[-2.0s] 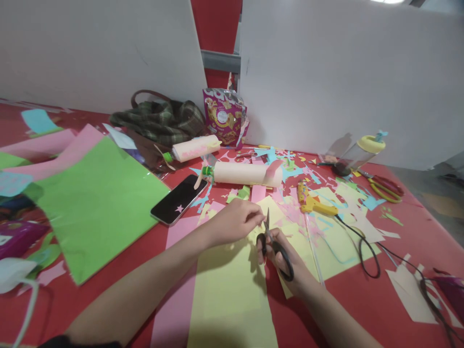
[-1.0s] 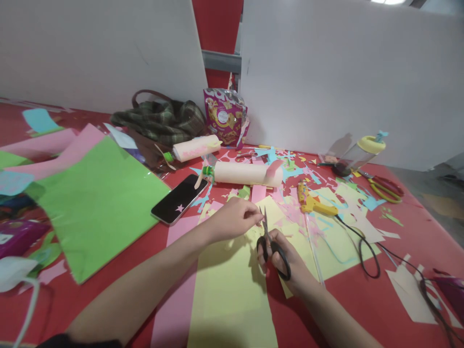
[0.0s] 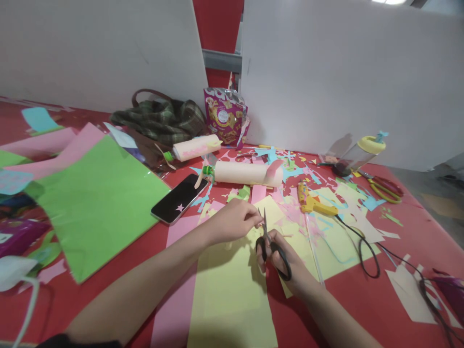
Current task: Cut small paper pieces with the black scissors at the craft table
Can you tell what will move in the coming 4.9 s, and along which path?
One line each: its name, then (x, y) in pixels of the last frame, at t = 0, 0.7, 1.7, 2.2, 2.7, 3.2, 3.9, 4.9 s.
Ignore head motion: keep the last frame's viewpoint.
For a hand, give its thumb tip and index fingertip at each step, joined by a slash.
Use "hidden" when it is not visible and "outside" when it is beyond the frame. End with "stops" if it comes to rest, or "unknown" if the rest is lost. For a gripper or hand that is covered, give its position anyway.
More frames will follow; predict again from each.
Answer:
black scissors: (268, 242) (270, 241) (272, 239) (271, 238) (276, 235) (291, 229) (285, 231) (286, 231)
small yellow paper cutout: (262, 222) (266, 223) (269, 223) (269, 222) (270, 223) (270, 237) hidden hidden
left hand: (261, 219)/(247, 230) (264, 220)/(259, 232) (268, 219)/(266, 233) (268, 218)/(267, 232) (268, 218)/(266, 232) (276, 232)/(271, 242) (228, 218)/(224, 224) (234, 204)/(234, 198)
right hand: (275, 253)/(270, 251) (277, 249)/(271, 248) (274, 246)/(273, 247) (272, 246)/(273, 247) (276, 239)/(278, 241) (277, 235)/(288, 229) (272, 238)/(285, 232) (272, 237)/(285, 232)

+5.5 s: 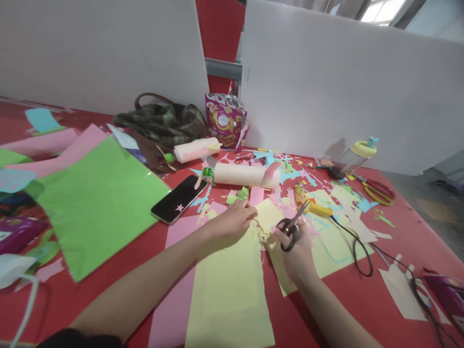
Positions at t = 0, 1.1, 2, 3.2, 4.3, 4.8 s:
black scissors: (291, 226) (286, 226) (292, 225) (275, 230) (268, 231) (263, 234)
squarish piece of yellow paper: (268, 214) (271, 206) (266, 218) (262, 216) stops
left hand: (250, 219)/(254, 223) (256, 211)/(262, 208) (264, 254)/(274, 234) (255, 250)/(261, 230) (255, 242)/(261, 235) (250, 241)/(257, 234)
right hand: (277, 230)/(288, 227) (274, 231)/(286, 227) (278, 230)/(290, 227) (268, 236)/(279, 229) (269, 242)/(275, 232) (266, 245)/(272, 240)

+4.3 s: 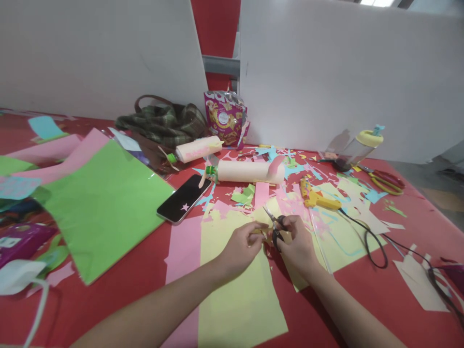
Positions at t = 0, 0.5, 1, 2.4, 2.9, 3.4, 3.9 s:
black scissors: (276, 226) (271, 229) (270, 231) (267, 234) (267, 235) (268, 233) (285, 226)
squarish piece of yellow paper: (268, 214) (267, 213) (267, 219) (262, 223) (262, 223) (263, 222) (267, 216)
left hand: (264, 238)/(270, 230) (258, 236)/(265, 230) (255, 238)/(270, 230) (266, 248)/(279, 234) (266, 249)/(284, 228) (271, 243)/(274, 224) (263, 229)/(255, 207)
right hand: (277, 237)/(284, 227) (275, 240)/(281, 234) (276, 243)/(282, 237) (275, 243)/(284, 239) (275, 244)/(282, 240) (277, 241)/(281, 238) (280, 233)/(293, 230)

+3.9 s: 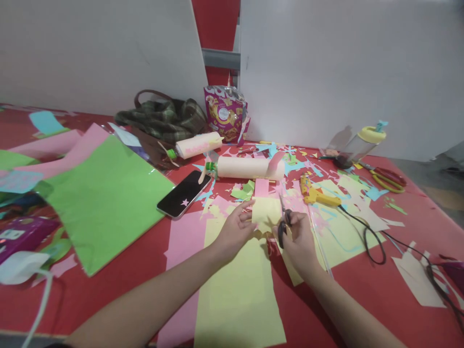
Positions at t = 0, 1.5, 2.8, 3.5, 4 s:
black scissors: (283, 221) (293, 218) (278, 227) (283, 224) (283, 224)
left hand: (261, 224)/(254, 202) (265, 230)/(259, 225) (262, 225)/(260, 232) stops
right hand: (278, 229)/(292, 226) (281, 226)/(297, 221) (268, 236)/(285, 226) (272, 231)/(288, 224) (273, 230)/(289, 224)

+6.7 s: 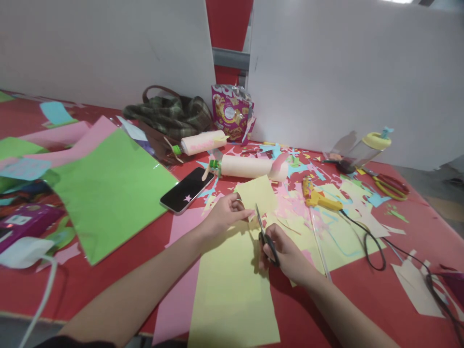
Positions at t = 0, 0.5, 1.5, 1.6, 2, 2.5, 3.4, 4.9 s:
squarish piece of yellow paper: (256, 195) (256, 200) (263, 205) (264, 206) (264, 208) (266, 205) (264, 207) (262, 223)
left hand: (255, 213)/(252, 205) (249, 215)/(248, 209) (248, 218)/(246, 212) (249, 220)/(248, 213) (252, 223)/(242, 210) (257, 221)/(247, 206) (252, 223)/(241, 209) (241, 234)/(249, 229)
right hand: (262, 242)/(270, 244) (258, 248)/(270, 247) (266, 249)/(277, 246) (265, 249)/(276, 247) (270, 251)/(269, 249) (270, 247)/(270, 246) (267, 250)/(274, 248) (263, 260)/(277, 252)

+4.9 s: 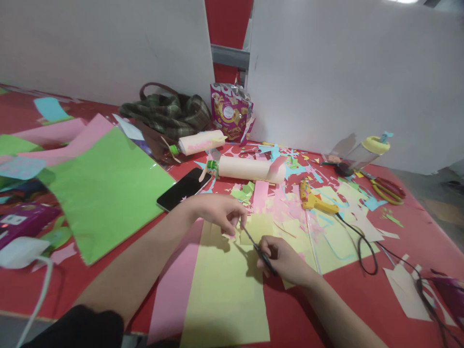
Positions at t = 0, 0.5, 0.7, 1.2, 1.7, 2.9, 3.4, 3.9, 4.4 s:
black scissors: (258, 249) (286, 226) (290, 224) (290, 223) (278, 234) (277, 231) (272, 234) stops
small yellow paper snippet: hidden (267, 213) (272, 224) (272, 225) (268, 233) (269, 204) stops
left hand: (236, 238)/(244, 233) (266, 218)/(265, 208) (275, 226)/(273, 219) (271, 217)/(271, 223) (264, 240)/(260, 245) (267, 208)/(258, 217) (262, 201)/(258, 211) (263, 206)/(261, 216) (265, 207)/(261, 217)
right hand: (257, 264)/(271, 256) (278, 238)/(287, 231) (275, 229)/(289, 227) (276, 229)/(290, 228) (265, 245)/(279, 235) (274, 237)/(280, 234) (280, 248)/(273, 238) (282, 252)/(273, 241) (284, 249)/(275, 242)

